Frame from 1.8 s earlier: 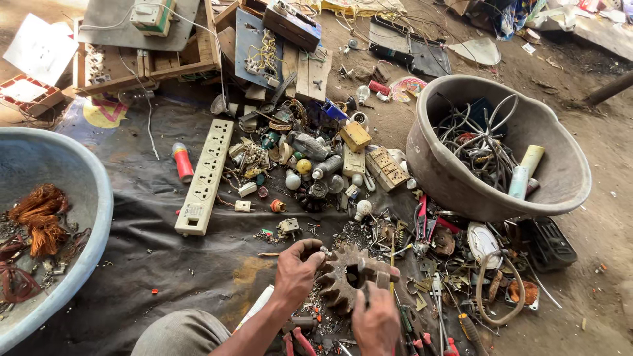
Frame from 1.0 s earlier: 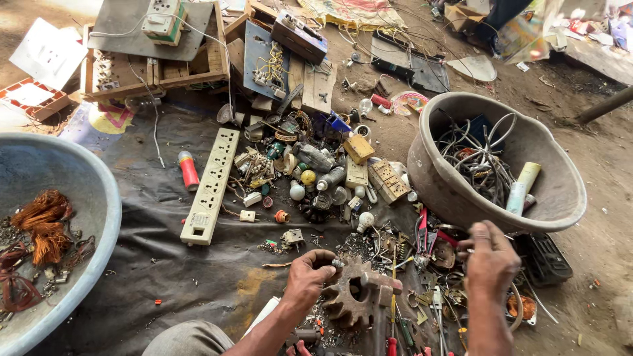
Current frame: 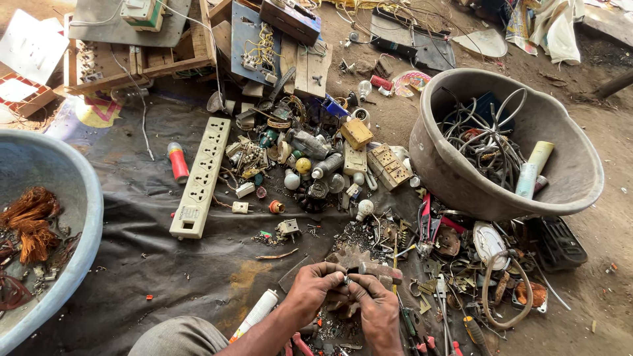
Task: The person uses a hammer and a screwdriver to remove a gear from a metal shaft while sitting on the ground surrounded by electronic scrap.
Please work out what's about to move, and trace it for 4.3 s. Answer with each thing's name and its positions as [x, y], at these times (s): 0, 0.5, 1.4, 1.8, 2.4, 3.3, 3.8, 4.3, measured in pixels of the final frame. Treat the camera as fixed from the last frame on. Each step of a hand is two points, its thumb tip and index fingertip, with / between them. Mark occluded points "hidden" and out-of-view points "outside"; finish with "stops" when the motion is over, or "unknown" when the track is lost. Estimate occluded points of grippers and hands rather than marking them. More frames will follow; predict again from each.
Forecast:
metal-handled hammer: [380, 275] [380, 275] [388, 280] [368, 284] [359, 291] [368, 294] [362, 279] [365, 283]
small metal fitting: [345, 280] [347, 277] [340, 273] [337, 275] [336, 274] [328, 264] [322, 253] [315, 233]
left hand: [340, 271]/[344, 273] [341, 276]/[343, 269] [335, 278]/[337, 267] [334, 279]/[333, 271] [333, 280]/[334, 271] [324, 260]/[325, 265] [319, 243]/[324, 248] [310, 230]/[318, 234]
right hand: [352, 284]/[347, 276] [359, 283]/[356, 273] [373, 307]/[395, 291] [364, 315]/[383, 290] [360, 320]/[375, 296] [361, 307]/[365, 299] [340, 277]/[343, 274] [354, 270]/[353, 280]

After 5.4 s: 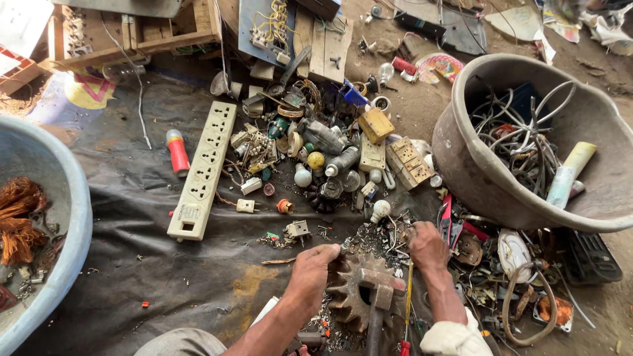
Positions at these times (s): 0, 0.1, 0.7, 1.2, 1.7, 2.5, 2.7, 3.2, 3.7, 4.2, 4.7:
metal-handled hammer: [379, 305] [379, 305] [379, 305] [379, 305] [379, 305] [379, 305] [379, 305] [379, 305] [379, 305] [379, 305] [379, 318]
small white electrical switch: [297, 229] [297, 229] [297, 229] [297, 229] [297, 229] [297, 229] [297, 229] [297, 229] [367, 291] outside [376, 322]
left hand: [336, 246]/[344, 254] [338, 249]/[345, 258] [341, 262]/[343, 254] [349, 289]/[352, 273] [329, 272]/[330, 256] [279, 216]/[286, 221] [291, 234]/[309, 248] [305, 243]/[311, 226] [343, 259]/[338, 254] [350, 318]/[352, 312] [348, 289]/[356, 274]
right hand: [415, 226]/[414, 227] [412, 227]/[410, 228] [362, 310]/[360, 301] [302, 310]/[301, 286] [362, 313]/[361, 301] [488, 319]/[487, 303] outside outside outside/[408, 327] [362, 339]/[370, 316] [361, 333]/[382, 320]

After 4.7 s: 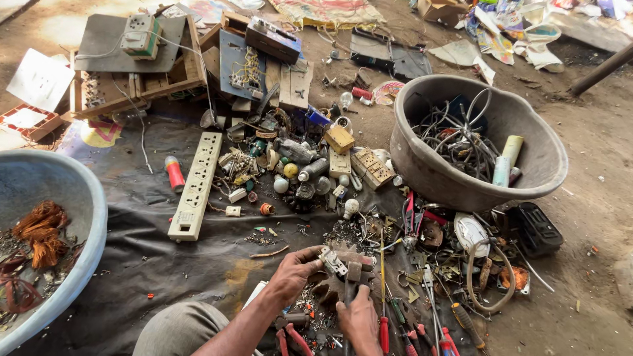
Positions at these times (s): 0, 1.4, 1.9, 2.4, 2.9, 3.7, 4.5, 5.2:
metal-handled hammer: [351, 284] [363, 264] [405, 283] [368, 262] [360, 266] [323, 318] [323, 318] [309, 300]
small white electrical switch: [333, 262] [315, 247] [310, 250] [311, 249] hidden hidden [332, 237] [295, 234]
left hand: [322, 259]/[328, 249] [328, 274]/[307, 229] [329, 275]/[305, 229] [326, 278]/[307, 234] [321, 265]/[314, 239] [318, 245]/[309, 231] [347, 261]/[346, 250] [307, 235]/[308, 227]
right hand: [341, 304]/[359, 293] [356, 290]/[366, 266] [377, 292]/[399, 271] [365, 293]/[382, 271] [358, 293]/[366, 282] [360, 232]/[351, 221] [360, 255]/[360, 250] [313, 323]/[323, 305]

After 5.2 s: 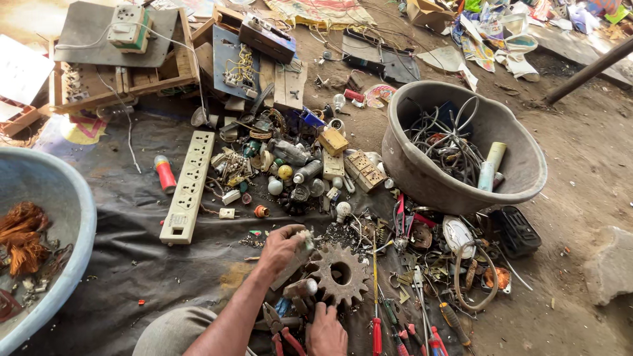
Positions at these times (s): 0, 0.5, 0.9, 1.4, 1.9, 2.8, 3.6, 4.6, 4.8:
metal-handled hammer: [306, 302] [375, 272] [372, 268] [360, 262] [372, 262] [366, 289] [364, 266] stops
small white electrical switch: [306, 240] [321, 255] [323, 257] [324, 256] [326, 264] [310, 256] [343, 271] [348, 269] [350, 268]
left hand: [306, 237]/[306, 228] [318, 259]/[319, 242] [322, 268]/[312, 241] [328, 269]/[313, 250] [326, 276]/[315, 254] [313, 265]/[313, 246] [341, 268]/[343, 274] [345, 273]/[347, 263] [347, 274]/[349, 262]
right hand: [310, 325]/[319, 307] [376, 288]/[366, 275] [366, 291]/[374, 276] [362, 284]/[372, 254] [370, 291]/[382, 265] [357, 298]/[359, 294] [353, 281]/[352, 270] [356, 277]/[352, 276] [360, 277]/[355, 277]

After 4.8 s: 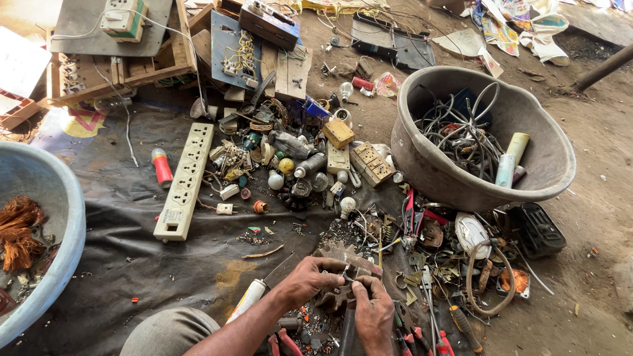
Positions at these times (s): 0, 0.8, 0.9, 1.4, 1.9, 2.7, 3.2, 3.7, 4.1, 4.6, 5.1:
metal-handled hammer: [361, 275] [361, 275] [361, 275] [361, 275] [361, 275] [361, 275] [361, 275] [361, 277] [360, 279] [354, 287] [352, 282]
small white electrical switch: [347, 274] [349, 274] [347, 274] [344, 276] [343, 274] [344, 277] [348, 276] [317, 266] [314, 265] [315, 263] [310, 256]
left hand: [343, 281]/[347, 267] [343, 282]/[347, 272] [341, 276]/[346, 272] [341, 279]/[343, 268] [337, 273]/[338, 265] [340, 277]/[340, 263] [342, 283]/[340, 274] [310, 268]/[314, 267] [306, 263]/[308, 262] [303, 259]/[305, 250] [289, 239]/[287, 232]
right hand: [358, 283]/[353, 282] [352, 284]/[350, 279] [353, 284]/[352, 279] [348, 285]/[346, 280] [352, 283]/[348, 277] [348, 285]/[344, 280] [355, 279]/[351, 275] [345, 279]/[349, 269] [330, 285]/[335, 275] [345, 308]/[366, 295] [346, 303]/[355, 294]

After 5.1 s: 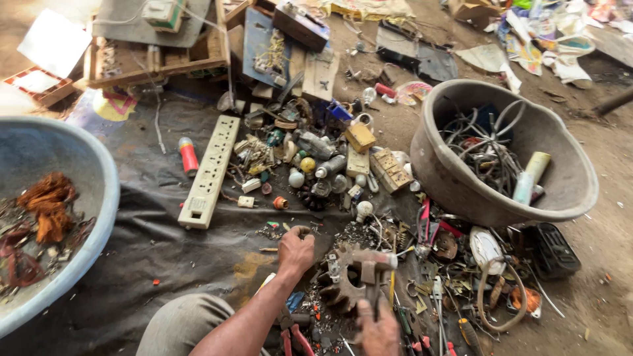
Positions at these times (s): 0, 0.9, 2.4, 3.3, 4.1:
metal-handled hammer: [371, 282] [355, 282] [379, 298] stops
small white electrical switch: [327, 254] [319, 242] [341, 287] [336, 264] [354, 276]
left hand: [310, 234]/[307, 228] [307, 235]/[308, 233] [343, 279]/[349, 281] [330, 244]/[346, 257] [345, 273]/[349, 270]
right hand: [362, 303]/[369, 294] [355, 305]/[372, 291] [348, 292]/[342, 293] [355, 300]/[357, 287] [359, 285]/[360, 276]

